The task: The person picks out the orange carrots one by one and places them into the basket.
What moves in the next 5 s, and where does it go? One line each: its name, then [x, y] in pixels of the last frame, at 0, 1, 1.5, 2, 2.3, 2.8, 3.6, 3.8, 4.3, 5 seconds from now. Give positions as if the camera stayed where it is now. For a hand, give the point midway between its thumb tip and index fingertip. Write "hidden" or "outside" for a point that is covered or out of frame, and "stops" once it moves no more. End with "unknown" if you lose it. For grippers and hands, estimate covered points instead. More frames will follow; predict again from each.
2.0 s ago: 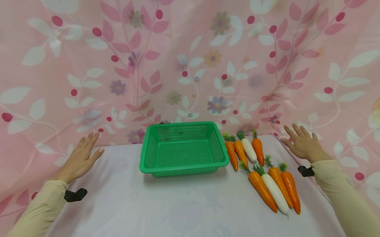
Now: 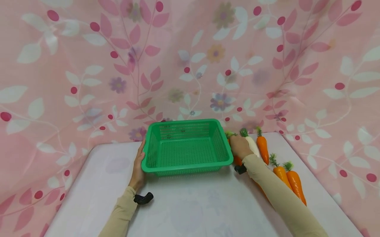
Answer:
orange carrot: [236, 157] [235, 152] [236, 142] [231, 133] [225, 132] [212, 135] [191, 143] [187, 145] [175, 148] [167, 151]
right hand: [230, 147] [230, 143] [232, 132] [230, 122] [224, 122] [211, 125] [189, 133] [185, 135] [174, 138] [166, 143]

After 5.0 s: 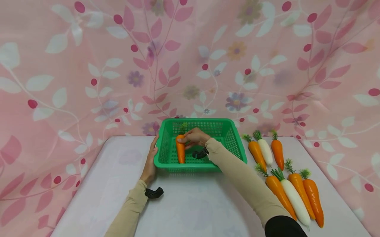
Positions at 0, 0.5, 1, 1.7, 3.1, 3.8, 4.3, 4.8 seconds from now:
orange carrot: [180, 148] [177, 149] [175, 150] stops
right hand: [179, 140] [175, 141] [174, 142] [173, 143] [190, 135] [234, 126] [255, 145] [251, 149]

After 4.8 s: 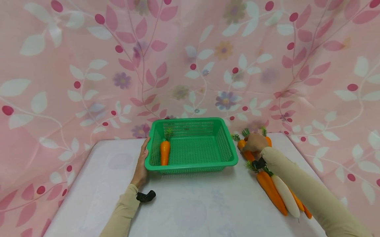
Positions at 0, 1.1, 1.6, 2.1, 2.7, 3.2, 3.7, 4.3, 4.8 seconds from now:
orange carrot: [248, 153] [246, 153] [245, 152] [243, 149] [242, 142] [236, 135] [232, 132] [211, 138] [195, 143]
right hand: [242, 146] [240, 150] [239, 150] [236, 142] [237, 131] [234, 125] [230, 121] [211, 126] [195, 131]

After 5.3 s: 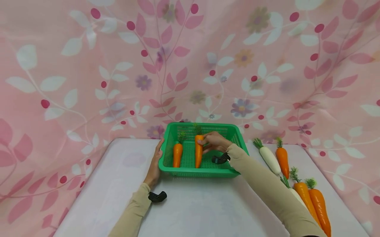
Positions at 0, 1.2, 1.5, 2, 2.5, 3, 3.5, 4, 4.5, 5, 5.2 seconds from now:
orange carrot: [199, 150] [189, 154] [189, 154] [188, 155] [188, 155] [188, 156] [189, 156] stops
right hand: [198, 141] [187, 146] [188, 148] [187, 148] [187, 148] [188, 149] [189, 149] [191, 148] [215, 131] [263, 135] [274, 140]

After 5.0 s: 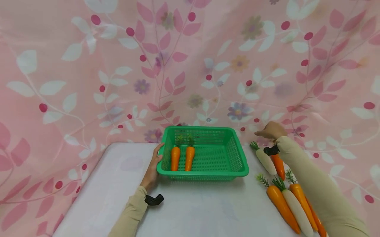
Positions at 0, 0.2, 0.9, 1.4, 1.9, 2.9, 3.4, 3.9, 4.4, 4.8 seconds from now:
orange carrot: [278, 164] [278, 164] [280, 164] [279, 163] [279, 162] [283, 163] [283, 162] [286, 161] [286, 155] [282, 150]
right hand: [259, 137] [269, 142] [279, 157] [276, 156] [276, 155] [283, 155] [282, 154] [286, 151] [284, 146] [280, 140]

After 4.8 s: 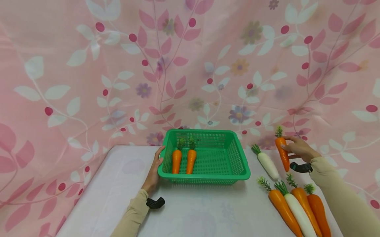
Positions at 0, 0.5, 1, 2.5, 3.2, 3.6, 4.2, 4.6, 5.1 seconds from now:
orange carrot: [283, 153] [270, 149] [257, 147] [216, 153] [204, 158] [200, 160] [198, 161] stops
right hand: [281, 143] [270, 139] [256, 137] [216, 142] [204, 148] [200, 151] [198, 154] stops

